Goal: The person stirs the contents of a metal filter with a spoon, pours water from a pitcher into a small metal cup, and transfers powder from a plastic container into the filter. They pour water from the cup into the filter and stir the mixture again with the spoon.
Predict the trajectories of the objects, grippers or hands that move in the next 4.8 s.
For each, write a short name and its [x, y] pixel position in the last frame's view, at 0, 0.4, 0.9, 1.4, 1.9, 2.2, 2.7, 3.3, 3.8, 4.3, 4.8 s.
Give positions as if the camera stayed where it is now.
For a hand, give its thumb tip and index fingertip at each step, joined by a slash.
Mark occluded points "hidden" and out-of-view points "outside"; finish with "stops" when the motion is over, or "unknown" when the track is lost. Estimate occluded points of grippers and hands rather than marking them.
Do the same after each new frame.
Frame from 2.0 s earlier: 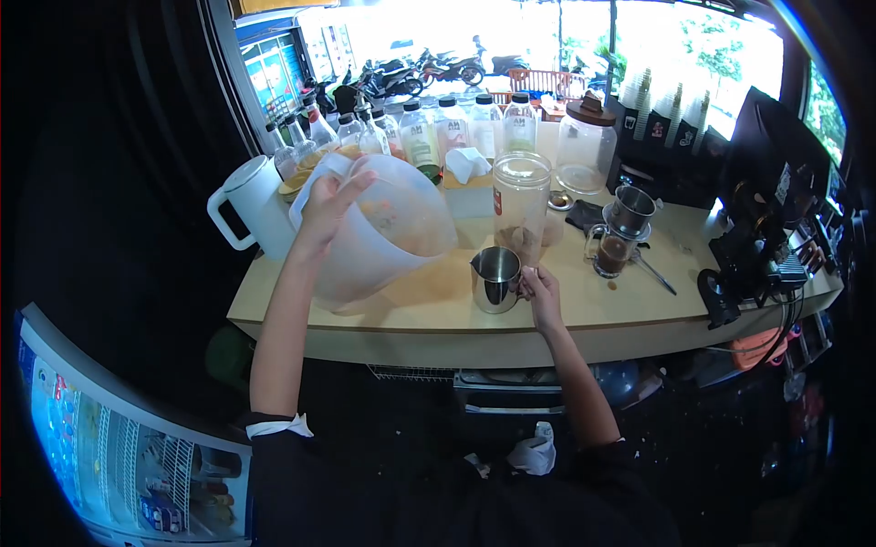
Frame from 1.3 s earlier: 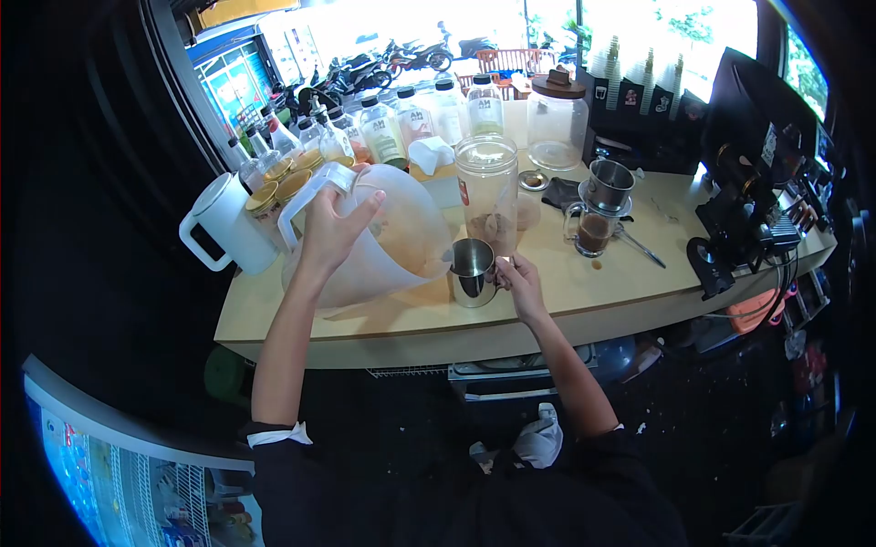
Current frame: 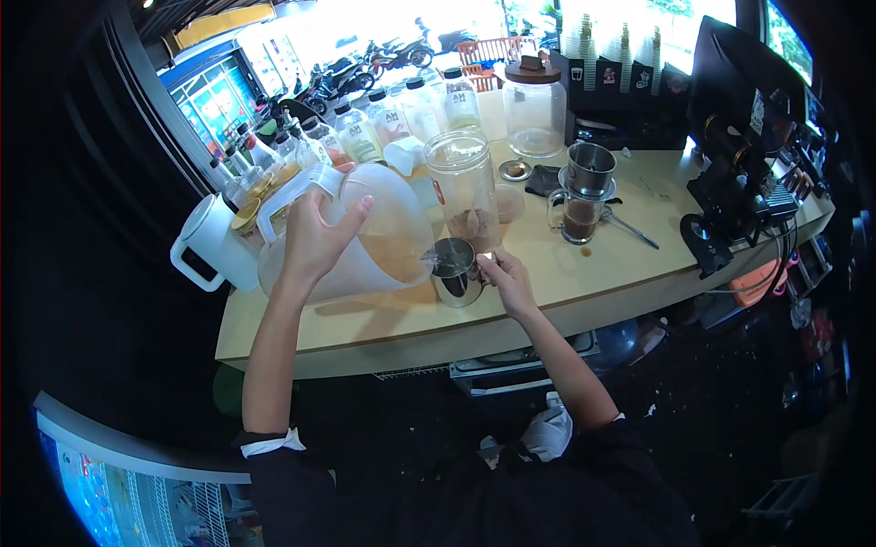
large translucent plastic pitcher: [356, 235] [356, 235] [354, 235] [355, 236] [354, 236] [355, 236] [356, 236] [357, 240] [345, 238] [335, 235] [334, 234]
left hand: [362, 198]/[349, 163] [361, 200]/[347, 163] [364, 201]/[349, 167] [362, 201]/[347, 166] [362, 201]/[346, 165] [361, 202]/[347, 166] [362, 201]/[348, 165] [360, 204]/[348, 171] [300, 176]/[307, 158] [254, 182]/[273, 172] [287, 263]/[289, 244]

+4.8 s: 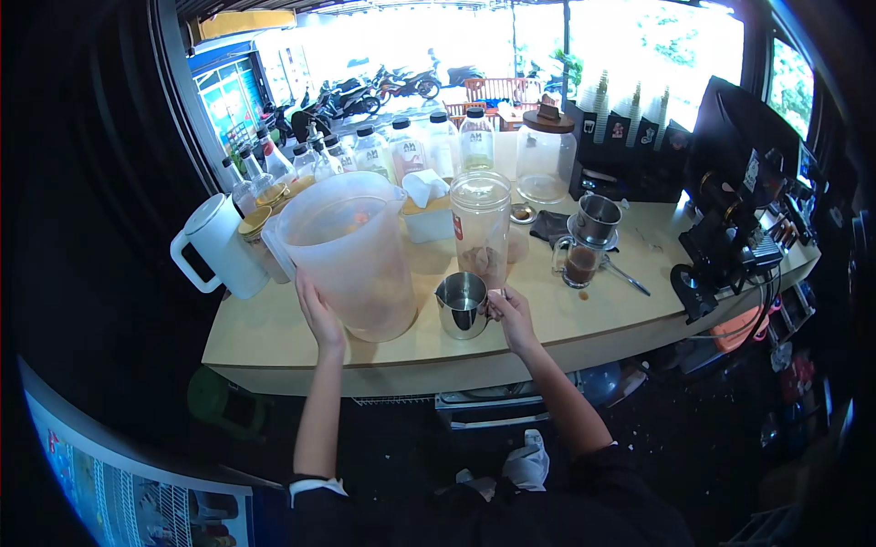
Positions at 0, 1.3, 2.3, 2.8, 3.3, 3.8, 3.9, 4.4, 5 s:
small steel cup with spout and handle: [463, 305] [667, 196] [637, 179] [635, 178] [637, 178] [637, 176] [637, 175] stops
left hand: [301, 277]/[302, 258] [586, 219]/[569, 189] [589, 253]/[573, 213] stops
right hand: [492, 287]/[485, 297] [689, 180]/[695, 186] [648, 163]/[655, 162] [645, 162]/[651, 163] [647, 163]/[654, 163] [647, 160]/[655, 161] [647, 159]/[655, 160] stops

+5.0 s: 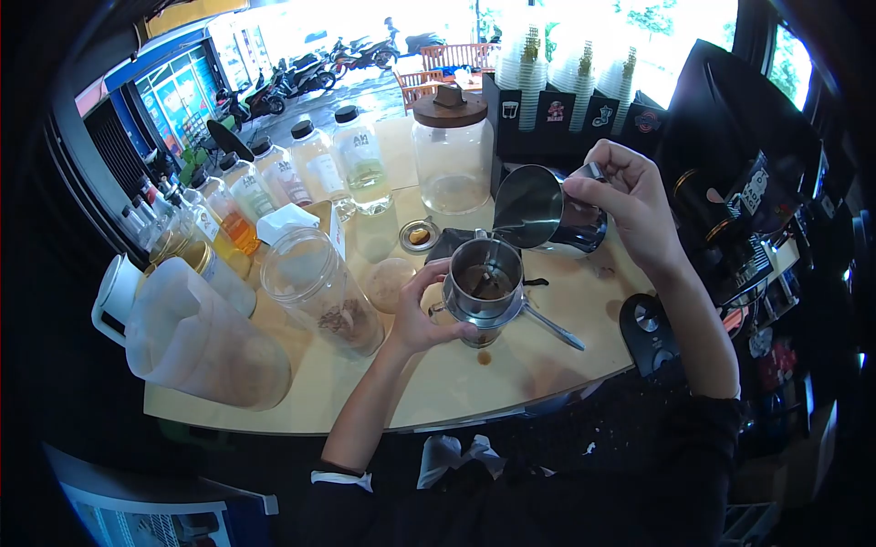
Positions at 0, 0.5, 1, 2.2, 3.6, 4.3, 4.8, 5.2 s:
small steel cup with spout and handle: [546, 209] [549, 210] [544, 206] [562, 203] [590, 278] [588, 271] stops
metal spoon: [552, 324] [552, 324] [552, 324] [552, 324] [552, 324] [575, 250] [501, 249] [486, 262]
right hand: [570, 179]/[586, 178] [575, 177]/[592, 179] [567, 171]/[587, 176] [576, 172]/[596, 177] [623, 278]/[629, 275] [614, 287]/[607, 267] [523, 251]/[515, 238] [516, 291]/[507, 273]

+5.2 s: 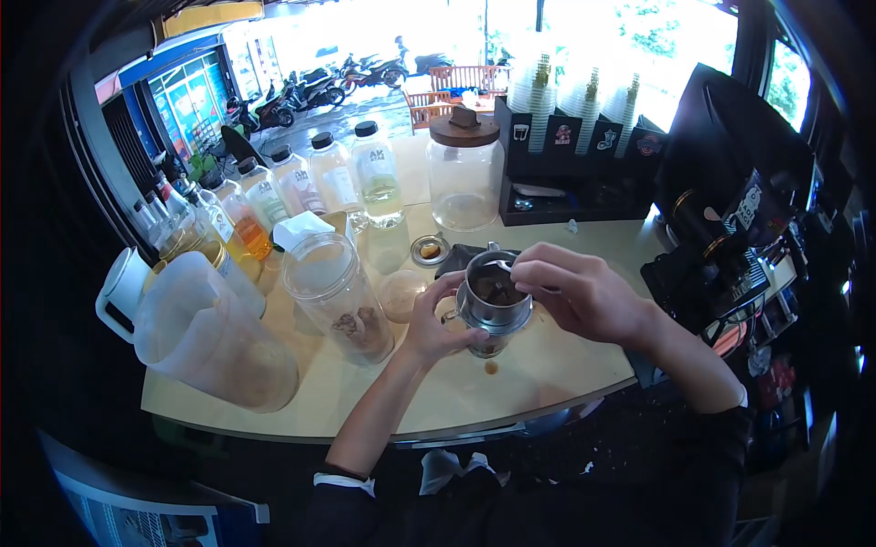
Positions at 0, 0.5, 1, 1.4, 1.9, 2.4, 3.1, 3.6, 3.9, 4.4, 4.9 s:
metal spoon: [504, 267] [522, 273] [507, 290] [527, 273] [515, 283] [511, 290] [520, 279] [523, 277] [528, 273] [524, 283] [512, 285]
right hand: [529, 295]/[522, 278] [540, 312]/[535, 296] [527, 333]/[520, 318] [536, 314]/[535, 302] [540, 314]/[539, 310] [538, 329]/[537, 313] [545, 318]/[541, 305] [550, 317]/[544, 305] [554, 302]/[548, 290] [554, 308]/[548, 296] [541, 321]/[537, 308]

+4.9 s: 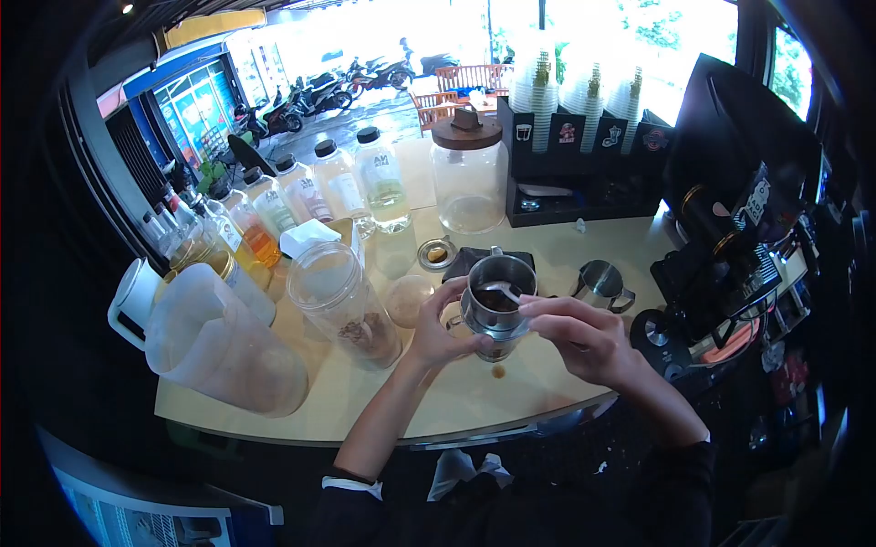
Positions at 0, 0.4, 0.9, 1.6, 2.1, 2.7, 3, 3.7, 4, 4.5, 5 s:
metal spoon: [509, 293] [516, 290] [513, 283] [522, 296] [539, 285] [558, 280] [555, 275] [559, 284] [566, 292] [567, 292] [575, 289]
left hand: [491, 341]/[477, 276] [493, 340]/[478, 273] [494, 334]/[467, 263] [530, 312]/[486, 260] [520, 324]/[487, 246] [515, 320]/[505, 240] [503, 321]/[505, 242] [504, 320]/[506, 240] [508, 321]/[509, 241] [509, 321]/[512, 243] [512, 316]/[498, 244]
right hand: [543, 326]/[537, 314] [550, 322]/[541, 306] [545, 318]/[535, 304] [565, 321]/[553, 306] [579, 318]/[571, 309] [608, 282]/[593, 277] [601, 260]/[586, 253] [598, 270]/[581, 271] stops

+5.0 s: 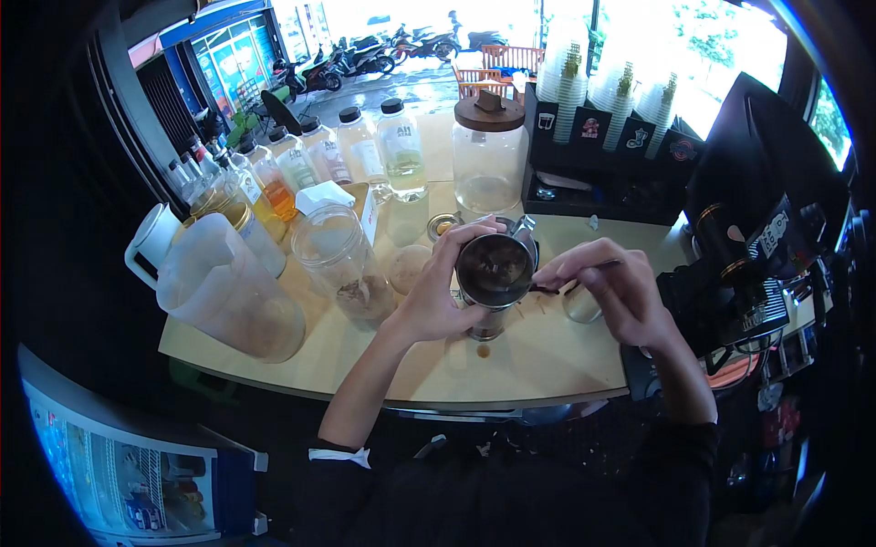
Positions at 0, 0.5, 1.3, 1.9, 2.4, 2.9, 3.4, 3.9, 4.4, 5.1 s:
metal spoon: [550, 283] [547, 266] [547, 269] [544, 274] [546, 262] [553, 254] [539, 260] [540, 258] [546, 255] [549, 250]
left hand: [495, 299]/[489, 227] [496, 303]/[492, 233] [497, 305]/[499, 238] [498, 303]/[500, 235] [496, 303]/[501, 237] [496, 303]/[504, 233] [499, 298]/[510, 230] [495, 298]/[503, 229] [492, 299]/[503, 229] [498, 300]/[492, 226]
right hand: [577, 265]/[554, 268] [588, 241]/[565, 245] [579, 242]/[556, 245] [574, 240]/[555, 246] [569, 231]/[555, 231] [585, 219]/[563, 225] [548, 244]/[533, 245] [560, 226]/[547, 236] [561, 224]/[547, 234] [571, 219]/[552, 229]

